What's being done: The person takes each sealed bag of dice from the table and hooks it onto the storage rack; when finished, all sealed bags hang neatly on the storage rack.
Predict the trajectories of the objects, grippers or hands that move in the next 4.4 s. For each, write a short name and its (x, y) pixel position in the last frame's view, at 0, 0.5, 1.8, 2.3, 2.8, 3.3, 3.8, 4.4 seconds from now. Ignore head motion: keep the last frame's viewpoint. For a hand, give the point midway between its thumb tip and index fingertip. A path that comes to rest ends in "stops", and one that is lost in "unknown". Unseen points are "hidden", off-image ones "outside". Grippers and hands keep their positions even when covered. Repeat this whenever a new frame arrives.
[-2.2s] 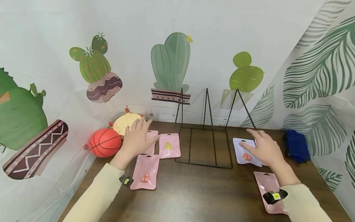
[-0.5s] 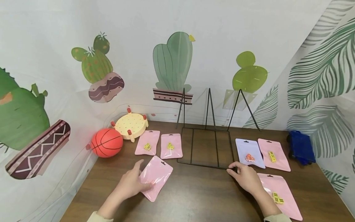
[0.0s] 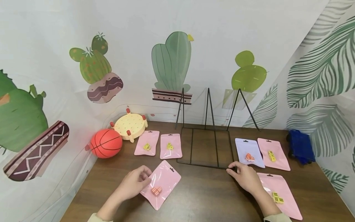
pink bag of orange dice: (161, 184) (165, 179) (173, 148) (175, 144) (178, 133) (178, 118) (181, 108) (181, 106)
left hand: (152, 178) (156, 177) (160, 153) (163, 148) (166, 139) (168, 124) (172, 113) (169, 116)

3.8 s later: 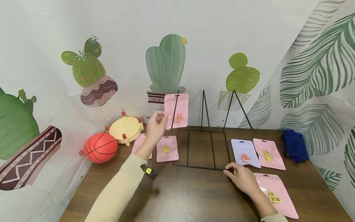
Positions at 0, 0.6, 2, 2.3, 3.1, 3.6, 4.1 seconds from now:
left hand: (167, 115) (164, 118) (167, 148) (166, 147) (161, 149) (161, 155) (159, 157)

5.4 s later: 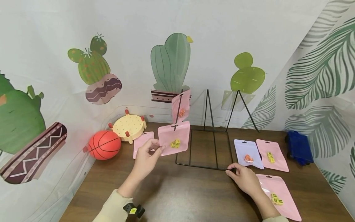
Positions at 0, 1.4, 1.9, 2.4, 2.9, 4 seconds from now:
pink bag of yellow dice: (174, 138) (179, 118) stops
pink bag of yellow dice: (143, 142) (143, 142) (143, 142) (143, 142) (144, 144) (150, 150)
left hand: (164, 147) (171, 125) (160, 136) (144, 145) (139, 148) (141, 154)

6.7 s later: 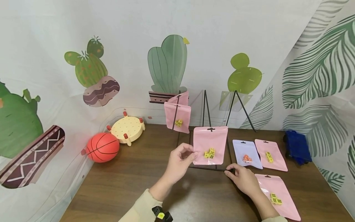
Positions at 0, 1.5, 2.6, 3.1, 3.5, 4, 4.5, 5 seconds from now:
pink bag of yellow dice: (210, 146) (205, 109) (203, 106) stops
left hand: (197, 153) (198, 118) (196, 141) (187, 157) (182, 166) (180, 167) stops

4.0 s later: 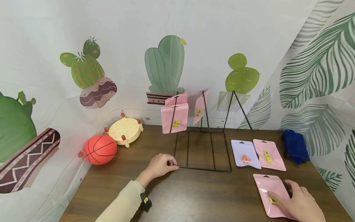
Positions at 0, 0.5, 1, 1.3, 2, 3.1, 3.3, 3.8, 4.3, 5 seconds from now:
pink bag of yellow dice: (274, 195) (279, 199) (281, 201) (278, 197) (246, 173) (214, 152) (212, 150) (209, 138) (207, 122) (206, 119)
right hand: (281, 188) (285, 193) (286, 195) (281, 190) (251, 171) (222, 150) (220, 147) (215, 137) (213, 124) (222, 133)

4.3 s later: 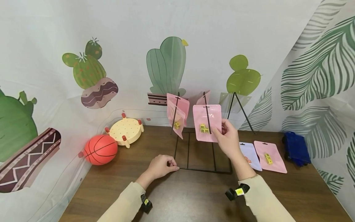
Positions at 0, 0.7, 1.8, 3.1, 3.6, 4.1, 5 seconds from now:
lavender bag of orange dice: (250, 156) (250, 156) (245, 154) (252, 161) (255, 163) (259, 161) (256, 153)
right hand: (214, 125) (223, 134) (249, 154) (257, 162) (258, 166) (261, 162) (257, 156)

